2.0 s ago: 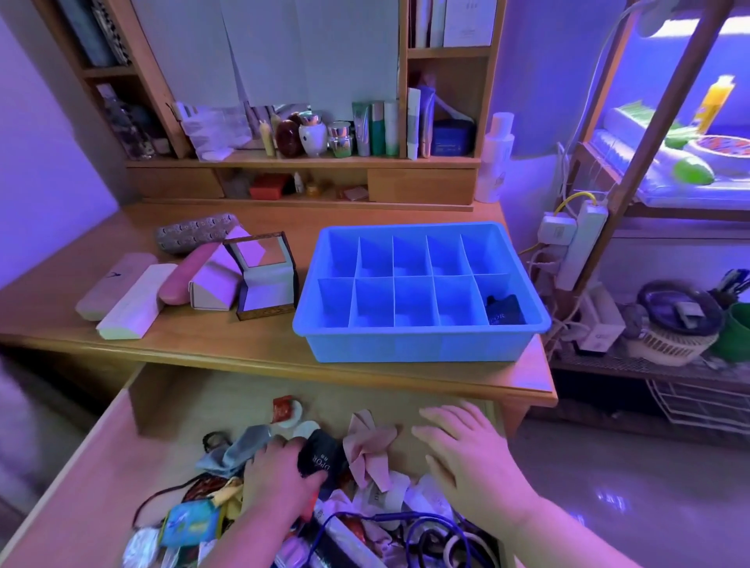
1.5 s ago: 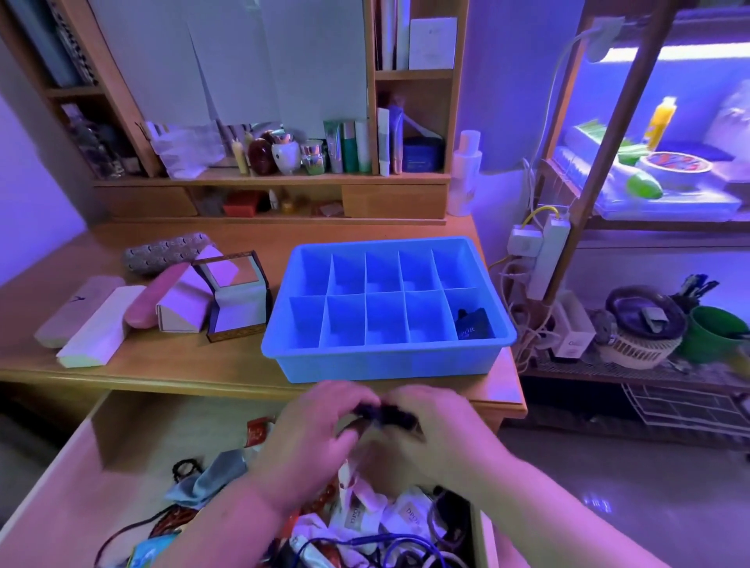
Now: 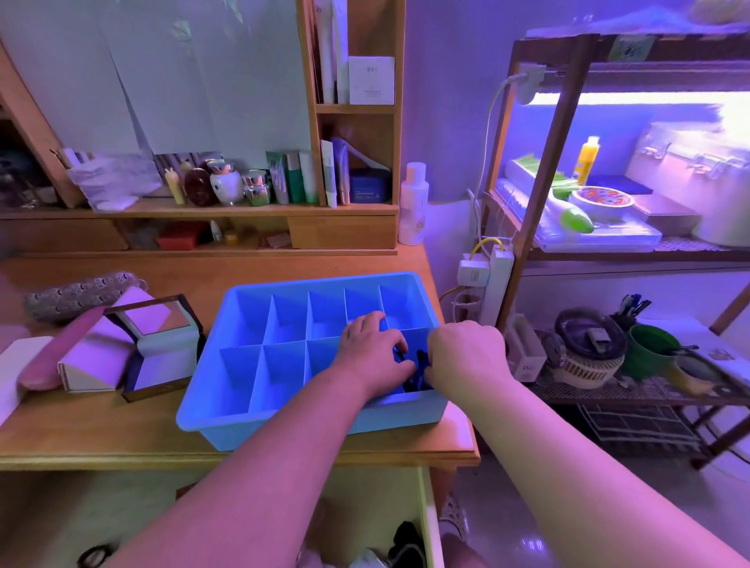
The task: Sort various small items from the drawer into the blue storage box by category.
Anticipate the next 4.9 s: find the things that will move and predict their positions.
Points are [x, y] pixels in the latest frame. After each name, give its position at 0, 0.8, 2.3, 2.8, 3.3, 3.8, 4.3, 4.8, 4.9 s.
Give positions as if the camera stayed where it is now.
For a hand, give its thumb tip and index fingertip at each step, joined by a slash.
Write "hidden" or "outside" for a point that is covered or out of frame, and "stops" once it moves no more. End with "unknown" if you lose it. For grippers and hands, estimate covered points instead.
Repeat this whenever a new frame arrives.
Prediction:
black sachet: hidden hidden [379, 399] [451, 311] [407, 345] [411, 356] [419, 353] stops
left hand: [411, 357]/[407, 345] outside [348, 442]/[347, 435] [442, 393]/[424, 383] [420, 396]/[421, 382] [426, 382]/[411, 349] [415, 363]/[409, 346] [417, 334]/[409, 324] [418, 338]/[412, 326]
right hand: [431, 358]/[442, 360] outside [393, 399]/[394, 400] [451, 309]/[450, 281] [406, 344]/[407, 320] [417, 359]/[431, 369] [426, 363]/[422, 334] [428, 341]/[420, 339] [427, 336]/[423, 330]

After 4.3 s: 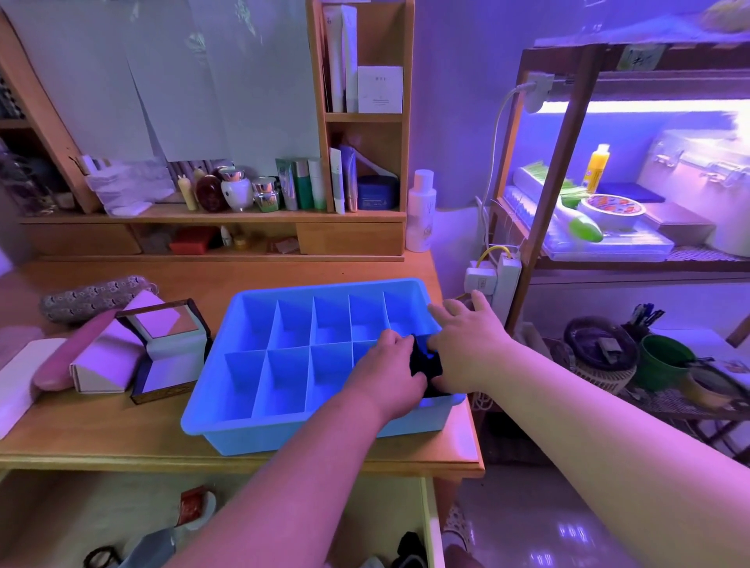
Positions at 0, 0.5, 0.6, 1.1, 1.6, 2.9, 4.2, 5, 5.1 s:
left hand: [419, 371]/[413, 354] [422, 342]/[414, 331] [423, 346]/[417, 334] [425, 354]/[410, 340] outside/[288, 565] outside outside outside outside
right hand: [430, 371]/[427, 341] [433, 350]/[424, 347] [432, 345]/[428, 338] [433, 344]/[423, 337] outside outside outside outside outside

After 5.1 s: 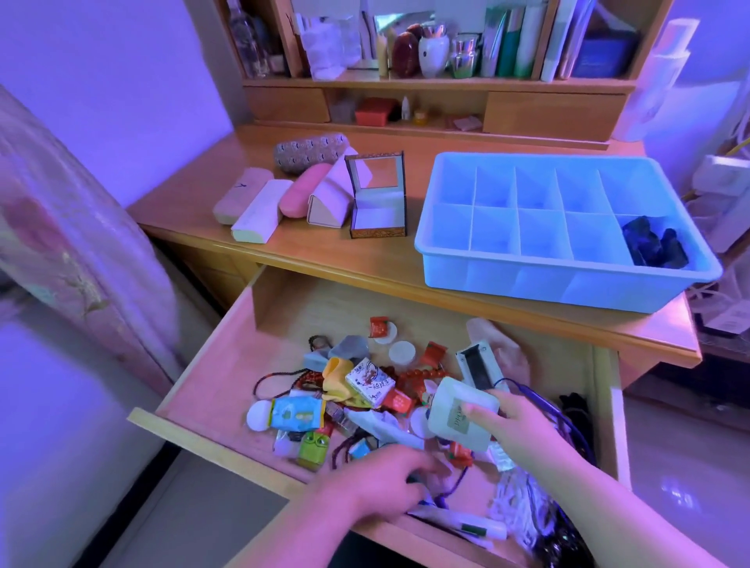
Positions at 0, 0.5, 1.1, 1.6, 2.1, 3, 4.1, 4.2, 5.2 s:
white square blister pack: [462, 413] [460, 455] [510, 400] [494, 430] [564, 377] [566, 375] [629, 229] [618, 227] hidden
white square blister pack: hidden hidden hidden hidden hidden [493, 424] [579, 235] [576, 242] hidden
yellow cloth: [339, 381] [377, 376] [414, 409] [408, 410] [397, 395] stops
light blue packet: [296, 412] [310, 403] [358, 371] stops
round white case: [260, 415] [260, 415] [259, 413] [233, 402] stops
left hand: [424, 485]/[449, 473] [363, 432]/[389, 394] [303, 429]/[312, 381] [390, 423]/[398, 386] [467, 446]/[503, 420] [487, 438]/[462, 406] [567, 221]/[571, 232] [570, 229]/[579, 240] [569, 251]/[574, 258]
right hand: [464, 407]/[462, 414] [456, 448]/[461, 457] [509, 396]/[510, 392] [493, 424]/[485, 403] [570, 372]/[565, 372] [572, 370]/[565, 369] [626, 222]/[639, 199] [608, 228]/[621, 198] [591, 237]/[602, 235]

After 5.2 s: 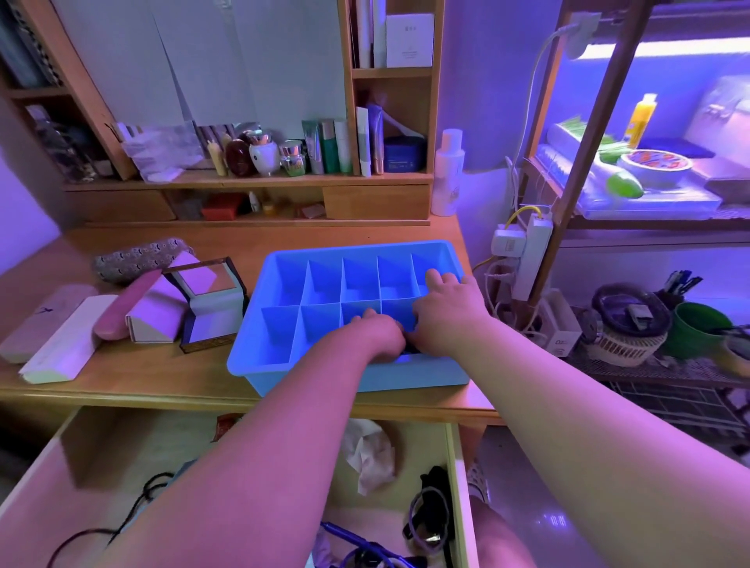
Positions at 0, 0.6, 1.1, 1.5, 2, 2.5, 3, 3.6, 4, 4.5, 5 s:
white square blister pack: hidden hidden hidden hidden hidden [293, 539] [296, 527] [311, 482] [423, 349] [411, 315] [404, 326]
black strap in long white wrapper: outside outside outside outside outside [321, 505] [358, 519] stops
yellow cloth: [223, 554] [223, 554] [223, 554] [223, 554] [223, 554] outside outside stops
blue neckband earphones: [352, 538] [352, 538] [352, 538] [345, 537] [344, 501] [388, 476] [387, 470] stops
left hand: [388, 337]/[401, 338] [385, 337]/[391, 337] [341, 483]/[354, 479] outside outside/[313, 534] outside [289, 543]/[270, 513] [281, 534]/[288, 504] [383, 397]/[386, 356] [405, 363]/[391, 340] [402, 357]/[399, 322]
right hand: [403, 321]/[417, 314] [406, 331]/[417, 310] [407, 519]/[412, 514] outside/[370, 552] [360, 557]/[356, 511] outside/[365, 542] [310, 534]/[316, 512] [294, 482]/[299, 477] [424, 345]/[420, 321] [419, 305]/[422, 307] [405, 315]/[407, 314]

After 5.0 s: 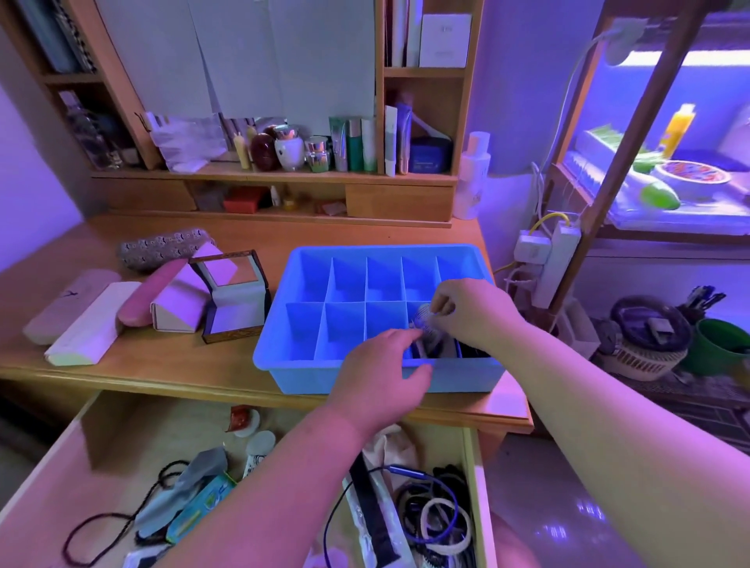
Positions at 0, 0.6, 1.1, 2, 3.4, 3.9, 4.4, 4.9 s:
black strap in long white wrapper: [374, 515] [374, 515] [374, 515] [391, 514] [341, 464] [398, 322] [380, 322] [385, 337]
left hand: [430, 359]/[426, 324] [431, 376]/[431, 329] [262, 544]/[281, 535] [352, 515]/[366, 470] [337, 446]/[354, 432] [233, 538]/[235, 492] [188, 551]/[200, 521] outside
right hand: [431, 317]/[433, 316] [437, 355]/[445, 362] [419, 513]/[419, 518] [370, 489]/[373, 519] [346, 450]/[350, 463] [406, 300]/[395, 295] [367, 320]/[372, 290] outside

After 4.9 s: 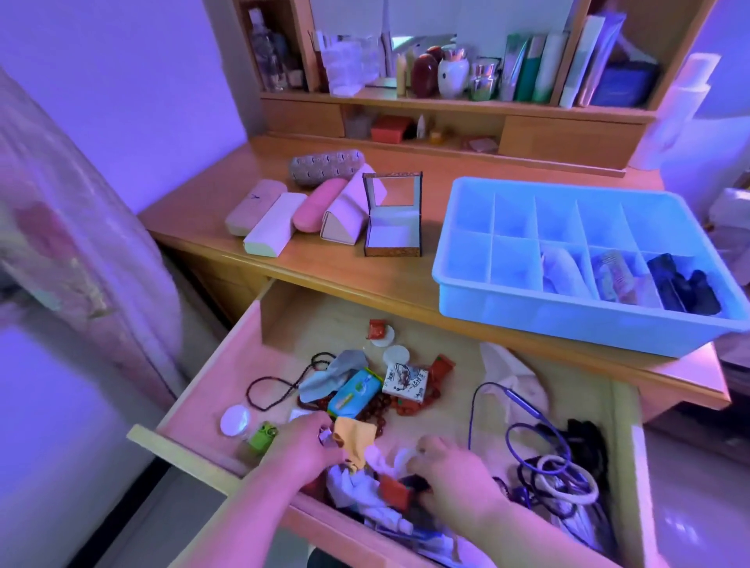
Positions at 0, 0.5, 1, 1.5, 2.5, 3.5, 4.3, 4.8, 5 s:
silver metal watch band: [327, 436] [346, 413] [376, 391] [421, 402] [596, 233] [554, 277] stops
yellow cloth: [354, 439] [405, 402] [391, 433] [391, 433] [391, 433] [391, 433] [398, 436] [402, 438] [404, 439]
blue neckband earphones: [523, 403] [523, 403] [523, 403] [523, 403] [523, 403] [523, 403] [529, 406] [475, 434] [479, 427]
pale lavender cloth: [357, 492] [383, 447] [428, 464] [428, 464] [428, 464] [440, 459] [378, 415] [409, 436] hidden
left hand: [343, 451]/[333, 435] [340, 398]/[342, 403] [364, 406]/[366, 391] [404, 405]/[408, 401] [416, 408]/[420, 394] [428, 490]/[438, 454] [439, 485]/[448, 454] [406, 460]/[409, 402] [443, 473]/[462, 454]
right hand: [418, 489]/[405, 470] [389, 479]/[376, 430] [404, 395]/[406, 386] [424, 422]/[430, 432] [609, 224]/[610, 214] [522, 501]/[511, 444] [551, 462]/[564, 441] [479, 553]/[482, 530] [483, 478]/[500, 478]

